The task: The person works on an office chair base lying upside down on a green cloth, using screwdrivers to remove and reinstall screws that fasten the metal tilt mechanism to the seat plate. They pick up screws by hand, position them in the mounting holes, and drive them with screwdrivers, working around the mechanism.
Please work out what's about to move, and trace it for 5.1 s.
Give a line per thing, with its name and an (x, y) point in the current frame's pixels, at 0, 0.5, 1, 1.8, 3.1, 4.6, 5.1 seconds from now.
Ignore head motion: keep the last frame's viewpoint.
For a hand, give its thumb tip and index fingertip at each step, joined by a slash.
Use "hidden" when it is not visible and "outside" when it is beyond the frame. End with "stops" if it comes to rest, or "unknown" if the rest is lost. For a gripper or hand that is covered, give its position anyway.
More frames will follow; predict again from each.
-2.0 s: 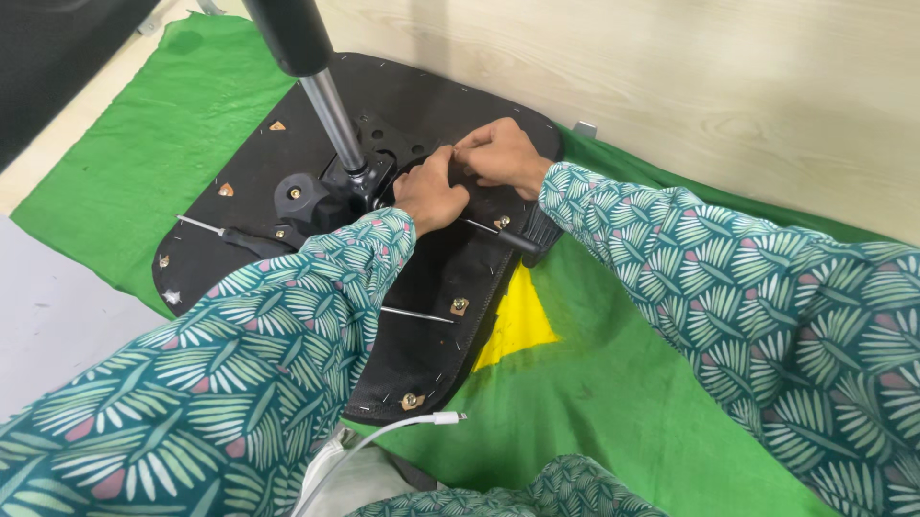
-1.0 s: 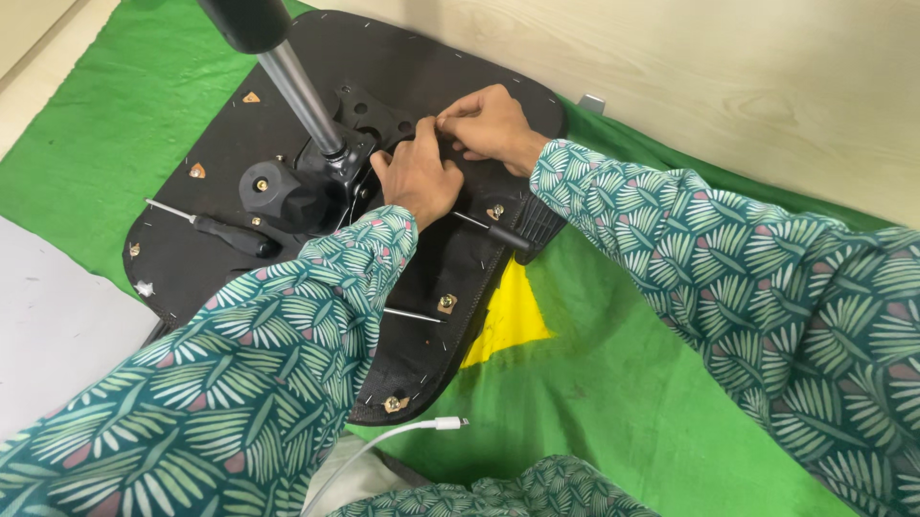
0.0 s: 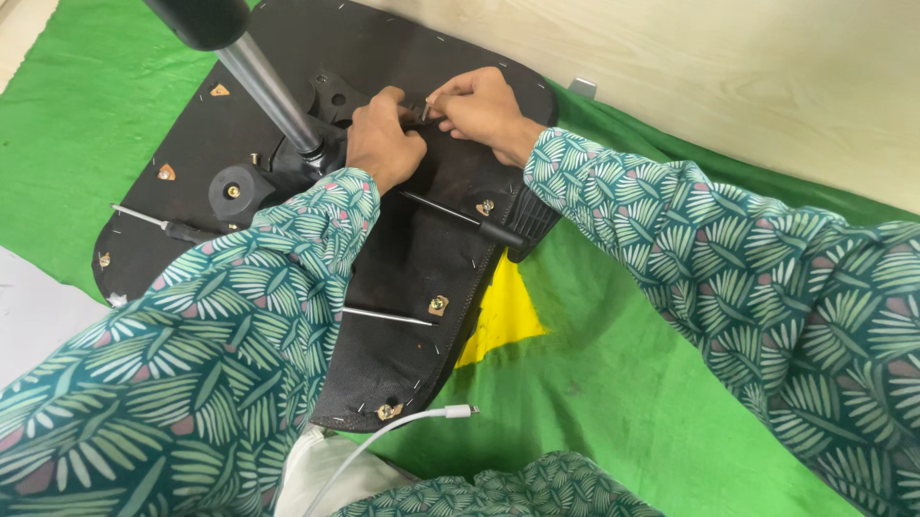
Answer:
left hand: (409, 137)/(398, 97) (424, 113)/(416, 100) (426, 113)/(411, 106) (419, 101)/(410, 81) (425, 103)/(406, 83) (422, 104)/(411, 80) (421, 104)/(416, 75)
right hand: (435, 99)/(429, 104) (431, 103)/(430, 102) (442, 101)/(431, 103) (432, 116)/(425, 104) (434, 116)/(425, 105) (436, 117)/(426, 109) (434, 125)/(427, 112)

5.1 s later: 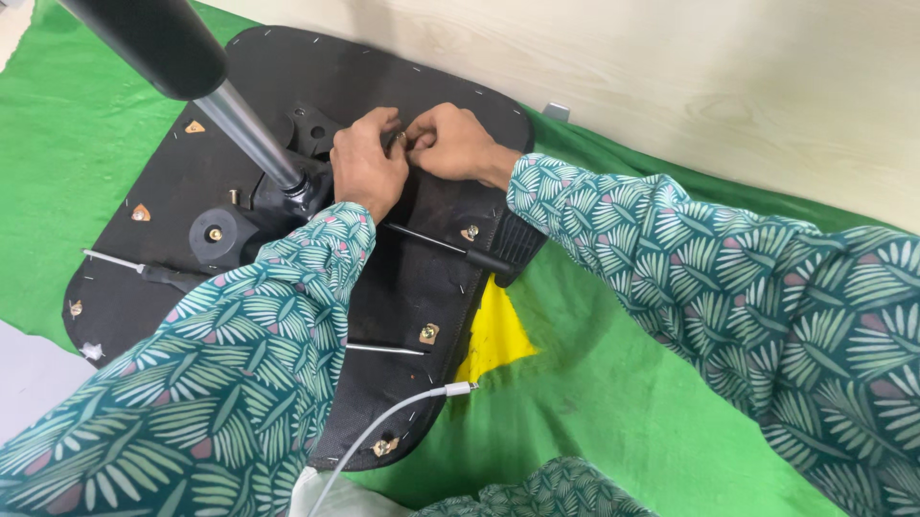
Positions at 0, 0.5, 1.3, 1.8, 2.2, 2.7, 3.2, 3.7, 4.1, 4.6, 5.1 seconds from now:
shorter black-handled screwdriver: (155, 273) (155, 273) (155, 273) (155, 273) (155, 273) (155, 273) (157, 277) (151, 229) (174, 213) (182, 227) (138, 231)
longer black-handled screwdriver: (359, 346) (359, 346) (359, 346) (359, 346) (359, 346) (252, 345) (230, 353) (196, 358) (98, 349) outside (119, 396)
left hand: (400, 136)/(393, 108) (404, 167)/(396, 130) (380, 231)/(380, 194) (294, 276)/(304, 245) (229, 306)/(247, 264) (102, 327)/(114, 298) (95, 310)/(116, 290) (83, 257)/(88, 239) (130, 244)/(109, 210) (146, 270)/(118, 224) (88, 262)/(85, 257)
right hand: (413, 155)/(406, 143) (429, 164)/(426, 152) (400, 248)/(399, 241) (332, 316)/(332, 284) (284, 310)/(296, 282) (182, 371)/(181, 337) (130, 386)/(136, 340) (87, 364)/(106, 322) (17, 351)/outside outside (93, 432)/(35, 395)

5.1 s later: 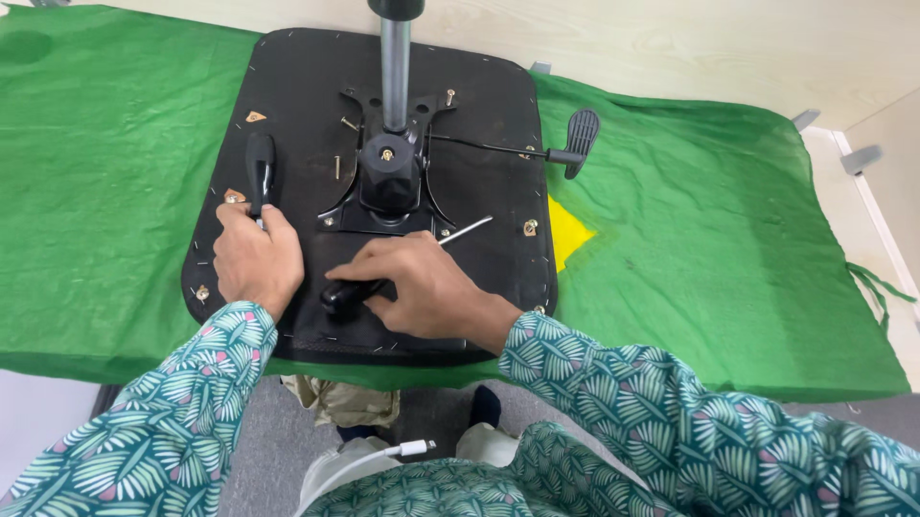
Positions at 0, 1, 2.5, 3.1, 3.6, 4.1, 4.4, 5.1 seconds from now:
shorter black-handled screwdriver: (262, 201) (454, 226) (565, 241) (577, 241) (579, 238) (572, 247) (567, 245) (557, 259)
longer black-handled screwdriver: (395, 267) (448, 251) stops
left hand: (270, 210)/(248, 216) (468, 252)/(454, 241) (540, 310)/(530, 299) (539, 318)/(536, 301) stops
right hand: (376, 305)/(333, 277) (485, 226)/(508, 197) (570, 240)/(578, 212) (587, 239)/(591, 214) (593, 235)/(594, 212) (582, 261)/(587, 225) (561, 264)/(577, 230) (565, 284)/(564, 267)

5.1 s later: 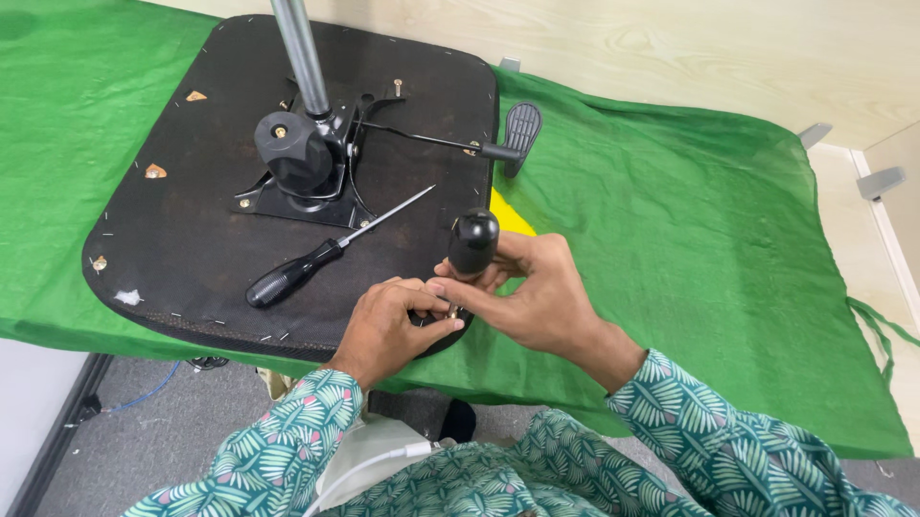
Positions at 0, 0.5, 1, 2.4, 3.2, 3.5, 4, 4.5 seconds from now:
shorter black-handled screwdriver: (467, 264) (475, 260) (459, 276) (374, 294) hidden hidden (367, 249) (367, 249)
longer black-handled screwdriver: (336, 247) (336, 247) (336, 247) (338, 251) (403, 225) (418, 221) (460, 187) (472, 187)
left hand: (456, 327)/(443, 314) (462, 327)/(442, 318) (458, 327)/(433, 317) (337, 268)/(321, 256) (390, 249)/(377, 225) (402, 241)/(389, 223) (401, 239)/(380, 180) (445, 325)/(445, 309)
right hand: (443, 290)/(450, 271) (447, 287)/(451, 263) (435, 300)/(448, 278) (396, 297)/(370, 283) (406, 243)/(397, 211) (416, 240)/(410, 210) (457, 163)/(438, 177) (482, 165)/(459, 172)

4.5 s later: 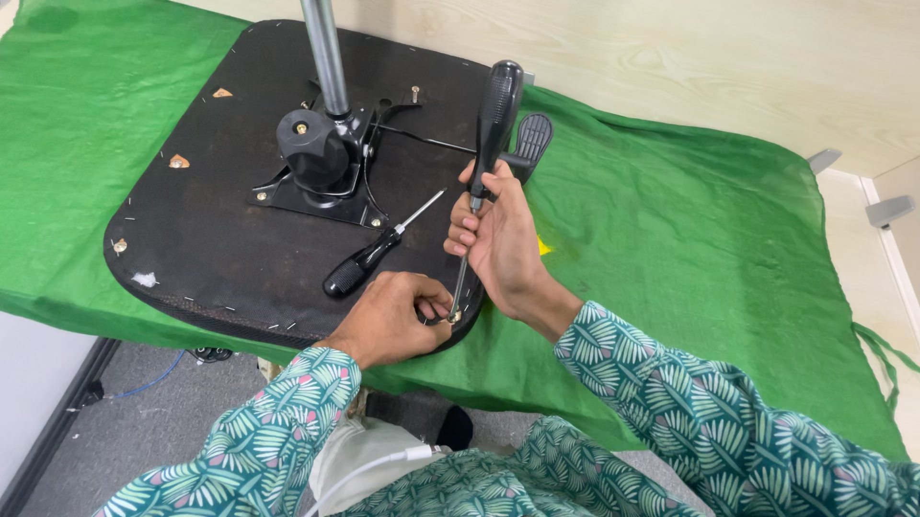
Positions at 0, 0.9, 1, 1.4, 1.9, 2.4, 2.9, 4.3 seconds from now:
longer black-handled screwdriver: (477, 194) (471, 211) (474, 212) (469, 236) (491, 216) (476, 290) (476, 291) (486, 232)
right hand: (488, 174)/(466, 180) (471, 229)/(455, 201) (473, 229)/(457, 200) (449, 265)/(457, 212) (470, 233)/(476, 225) (456, 320)/(469, 314) (451, 318)/(472, 319) (466, 224)/(467, 234)

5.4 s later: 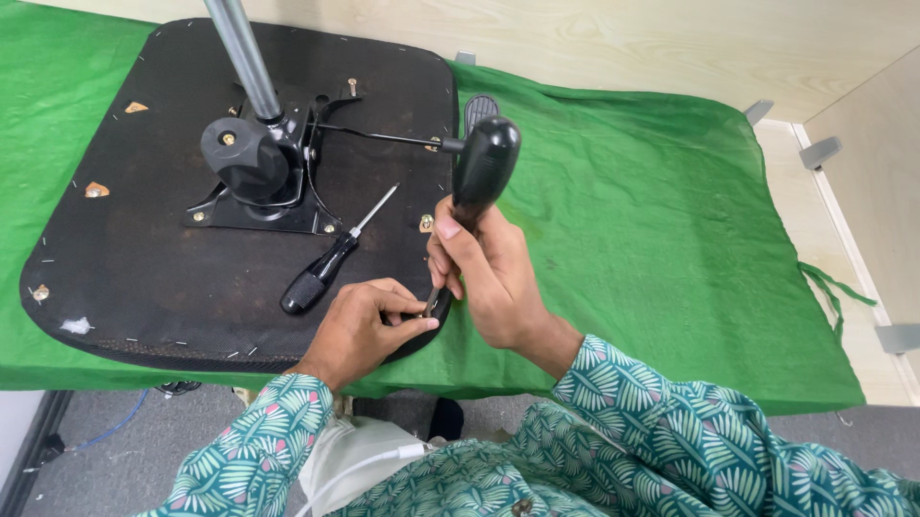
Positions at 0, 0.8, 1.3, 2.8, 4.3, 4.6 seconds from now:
shorter black-handled screwdriver: (338, 251) (338, 251) (338, 251) (338, 251) (334, 244) (383, 246)
longer black-handled screwdriver: (463, 218) (451, 230) (453, 233) (440, 292) (388, 241) (379, 258)
left hand: (432, 326)/(427, 306) (433, 322)/(428, 310) (433, 325)/(421, 308) (415, 325)/(423, 302) (340, 255)/(321, 255) (379, 253)/(351, 212)
right hand: (449, 223)/(436, 233) (438, 243)/(417, 242) (400, 250)/(424, 223) (425, 314)/(449, 310) (381, 248)/(416, 214) (393, 287)/(373, 227)

